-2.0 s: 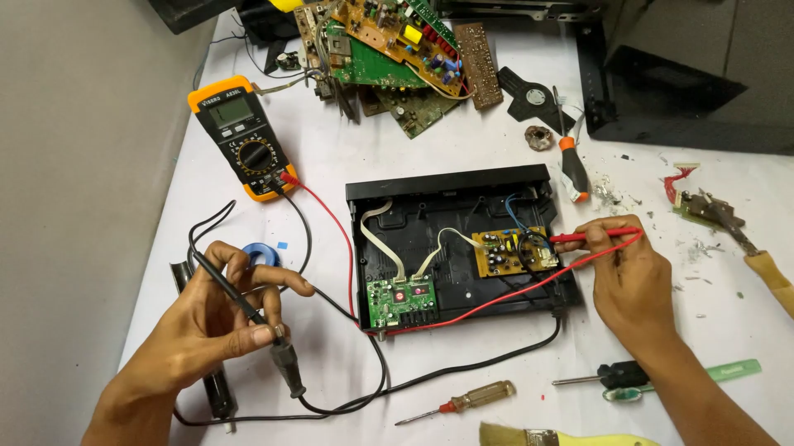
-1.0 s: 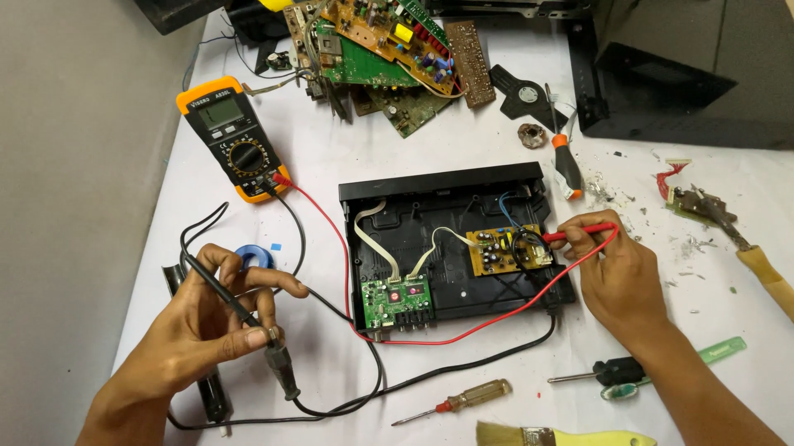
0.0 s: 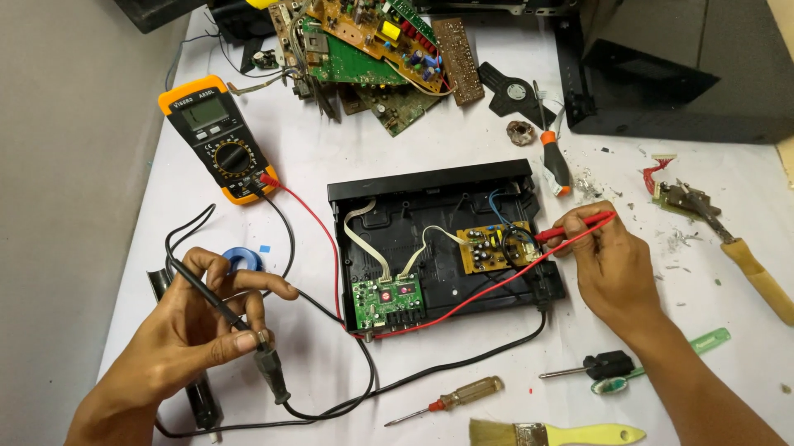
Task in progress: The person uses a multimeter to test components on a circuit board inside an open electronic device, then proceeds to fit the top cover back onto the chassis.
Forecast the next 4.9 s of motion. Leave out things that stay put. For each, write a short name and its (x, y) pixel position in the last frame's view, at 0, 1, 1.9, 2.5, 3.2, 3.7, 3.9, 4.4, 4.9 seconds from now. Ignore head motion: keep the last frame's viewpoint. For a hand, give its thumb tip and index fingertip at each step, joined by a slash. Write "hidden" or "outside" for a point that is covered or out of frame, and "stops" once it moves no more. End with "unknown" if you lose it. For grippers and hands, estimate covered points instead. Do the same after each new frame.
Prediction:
red multimeter probe: (572, 225) (556, 218) (561, 219) (559, 220) (517, 304) (358, 337) (528, 335) (658, 369) (584, 350)
black multimeter probe: (211, 296) (211, 297) (211, 294) (212, 292) (195, 299) (169, 308) (121, 307) (51, 306) (149, 306)
black power plug with cord: (270, 372) (270, 369) (273, 370) (274, 369) (260, 375) (242, 384) (208, 378) (168, 371) (247, 365)
left hand: (259, 339)/(217, 295) (256, 337)/(209, 298) (259, 339)/(220, 293) (261, 337)/(221, 292) (244, 342)/(197, 302) (220, 355)/(168, 310) (179, 353)/(118, 306) (130, 344)/(58, 298) (211, 351)/(152, 306)
right hand: (574, 221)/(570, 228) (552, 214)/(557, 215) (553, 222)/(554, 219) (547, 224)/(556, 222) (504, 317)/(490, 319) (403, 249)/(394, 244) (397, 248)/(397, 251) (688, 314)/(646, 277) (721, 221)/(751, 223)

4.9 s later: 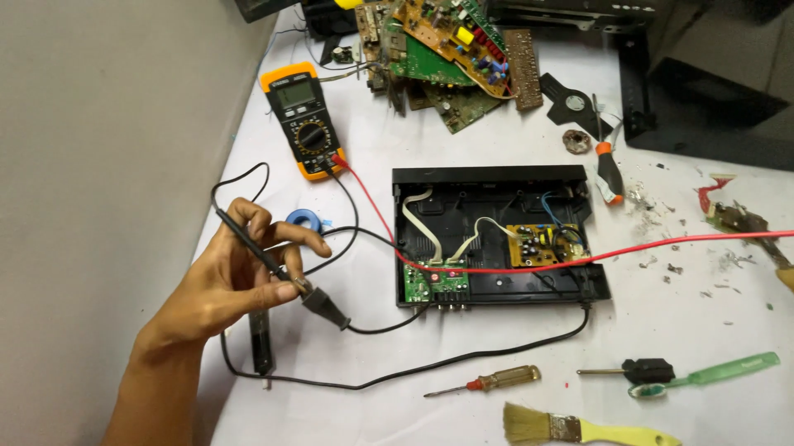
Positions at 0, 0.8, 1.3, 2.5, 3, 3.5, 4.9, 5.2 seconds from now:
red multimeter probe: (646, 305) (601, 330) (438, 435) (421, 424) (519, 337) (606, 259) (574, 259) (571, 261)
black multimeter probe: (252, 244) (174, 252) (333, 336) (342, 334) (296, 310) (300, 302) (297, 308) (296, 307)
black power plug with cord: (323, 307) (253, 320) (404, 417) (399, 407) (367, 380) (368, 367) (366, 375) (365, 374)
left hand: (295, 291)/(253, 245) (209, 299)/(176, 250) (381, 400)/(333, 338) (395, 386)/(344, 332) (352, 361)/(304, 308) (353, 349)/(307, 304) (352, 356)/(304, 304) (352, 358)/(305, 303)
right hand: (774, 242)/outside (599, 320)/(589, 342) (428, 414)/(435, 412) (409, 437)/(403, 424) (598, 397)/(550, 329) (617, 275)/(612, 259) (563, 277)/(573, 260) (555, 282)/(566, 263)

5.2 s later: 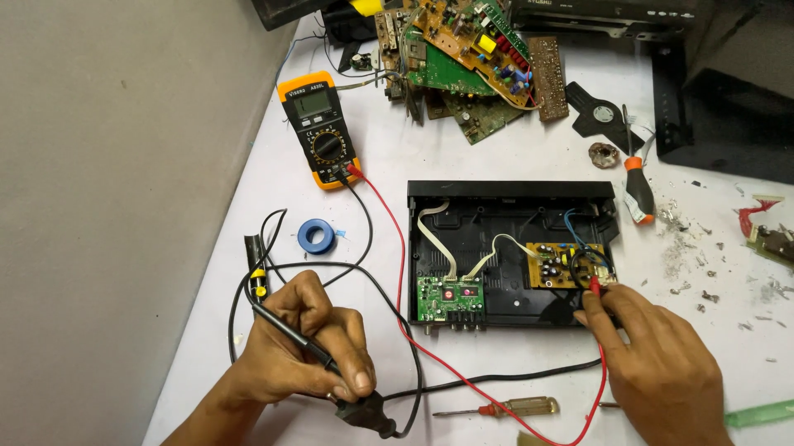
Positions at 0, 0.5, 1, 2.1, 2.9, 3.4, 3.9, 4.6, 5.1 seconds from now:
red multimeter probe: (595, 290) (604, 294) (604, 293) (604, 294) (606, 283) (600, 277) (600, 278) (602, 281) (584, 310)
right hand: (577, 312)/(590, 293) (589, 320)/(599, 301) (588, 320)/(598, 301) (592, 319)/(599, 302) (594, 312)/(602, 289) (596, 307)/(601, 281) (598, 306)/(601, 280) (597, 309)/(605, 286) (588, 340)/(587, 322)

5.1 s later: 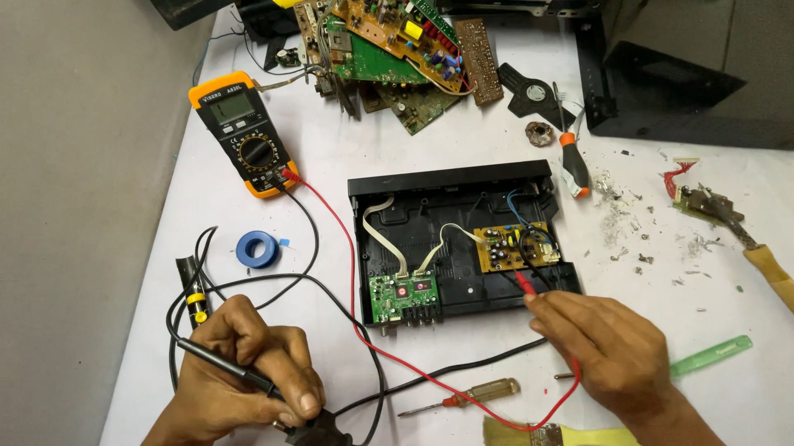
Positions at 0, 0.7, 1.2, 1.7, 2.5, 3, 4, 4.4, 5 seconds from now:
red multimeter probe: (528, 289) (521, 283) (526, 280) (521, 278) (557, 238) (463, 281) (420, 284) (409, 291) (412, 278)
black multimeter probe: (227, 365) (224, 365) (226, 365) (227, 368) (228, 353) (222, 339) (209, 347) stops
black power plug with cord: (319, 432) (317, 433) (319, 432) (315, 434) (315, 413) (304, 392) (298, 401) stops
left hand: (297, 412)/(240, 358) (301, 419)/(238, 360) (299, 419)/(238, 360) (296, 419)/(238, 360) (296, 401)/(241, 348) (286, 386)/(234, 339) (277, 397)/(224, 346) stops
right hand: (535, 318)/(531, 301) (521, 310)/(522, 292) (529, 309)/(527, 290) (526, 306)/(525, 291) (573, 239)/(553, 234) (461, 283)/(455, 279) (413, 294)/(408, 280) (400, 301)/(395, 285) (405, 285)/(398, 275)

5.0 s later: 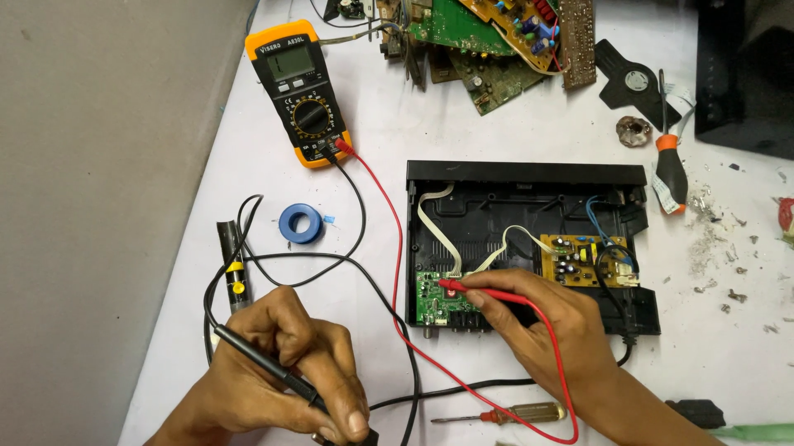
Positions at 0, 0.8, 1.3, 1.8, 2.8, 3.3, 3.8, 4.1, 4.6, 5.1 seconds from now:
red multimeter probe: (481, 291) (529, 283) (525, 292) (515, 297) (502, 290) (500, 289) (504, 292) (504, 294) (494, 407) (493, 401)
black multimeter probe: (268, 362) (271, 359) (275, 358) (274, 360) (276, 360) (273, 354) (283, 346) (281, 350) stops
left hand: (337, 429)/(284, 360) (339, 422)/(287, 356) (343, 420)/(288, 358) (337, 425)/(284, 360) (344, 422)/(293, 358) (341, 417)/(288, 349) (352, 405)/(298, 341) (351, 412)/(296, 345) stops
right hand: (473, 299)/(465, 285) (531, 272)/(517, 282) (522, 290)/(505, 301) (510, 301)/(498, 298) (497, 293)/(486, 302) (496, 291)/(489, 297) (496, 293)/(495, 303) (498, 297)/(492, 298) (504, 423)/(488, 411) (498, 417)/(484, 404)

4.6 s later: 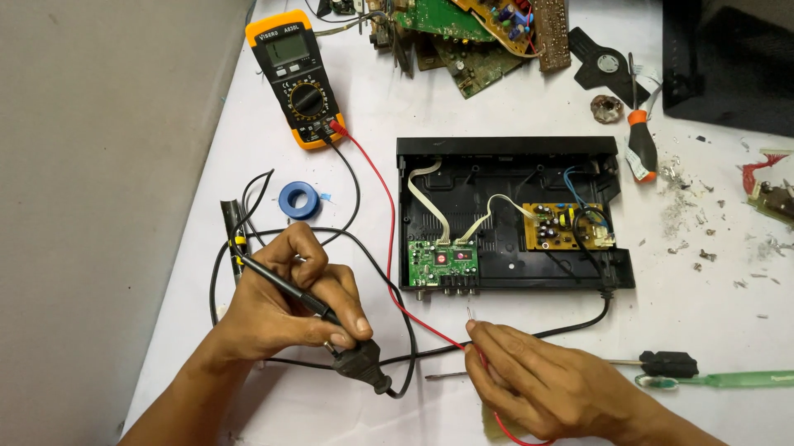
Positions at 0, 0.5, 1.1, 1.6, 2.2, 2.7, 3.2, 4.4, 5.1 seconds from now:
red multimeter probe: (479, 348) (478, 343) (472, 332) (471, 330) (471, 329) (472, 329) (479, 318) (495, 313) (468, 365)
black multimeter probe: (287, 286) (283, 287) (282, 286) (282, 286) (282, 287) (284, 287) (288, 278) (290, 270) (311, 252)
black power plug with cord: (361, 364) (358, 364) (357, 364) (357, 364) (357, 364) (357, 363) (364, 351) (368, 337) (416, 329)
left hand: (350, 341)/(298, 283) (345, 343)/(295, 285) (349, 342)/(297, 287) (348, 343)/(297, 287) (348, 343)/(295, 286) (350, 340)/(296, 285) (355, 323)/(300, 278) (357, 307)/(305, 267) (366, 295)/(336, 254)
right hand: (488, 361)/(474, 352) (483, 356)/(470, 347) (474, 347)/(466, 330) (478, 350)/(462, 326) (481, 357)/(461, 325) (482, 360)/(461, 325) (482, 362)/(469, 338) (491, 304)/(477, 272) (419, 366)/(437, 372)

